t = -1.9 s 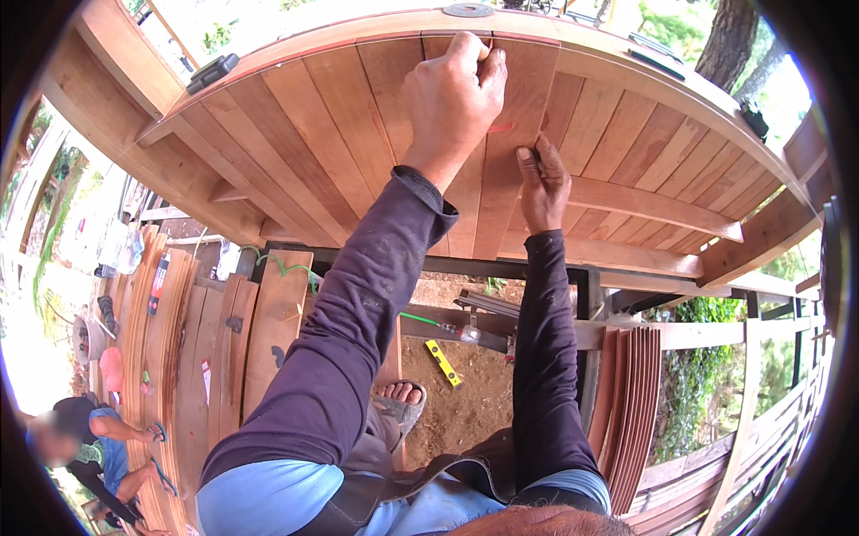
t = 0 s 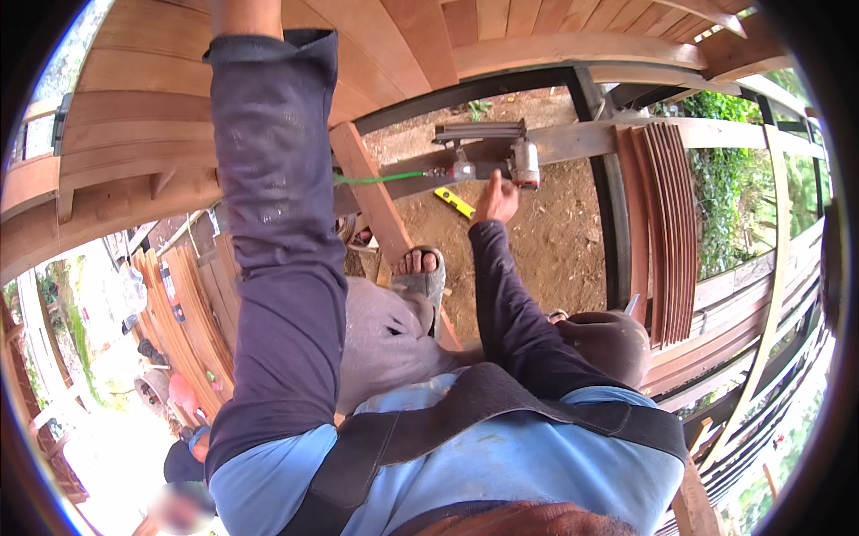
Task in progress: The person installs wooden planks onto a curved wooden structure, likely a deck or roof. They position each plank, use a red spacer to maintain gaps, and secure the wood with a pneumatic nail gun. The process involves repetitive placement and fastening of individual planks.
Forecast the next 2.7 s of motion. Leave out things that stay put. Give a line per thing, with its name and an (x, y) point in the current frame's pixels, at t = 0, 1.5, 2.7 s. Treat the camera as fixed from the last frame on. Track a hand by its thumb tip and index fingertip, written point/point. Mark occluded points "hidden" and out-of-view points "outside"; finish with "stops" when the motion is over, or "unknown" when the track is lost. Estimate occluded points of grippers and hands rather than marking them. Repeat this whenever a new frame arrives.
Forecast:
pneumatic nail gun: (497, 153) outside outside
right hand: (492, 169)/(493, 180) outside outside

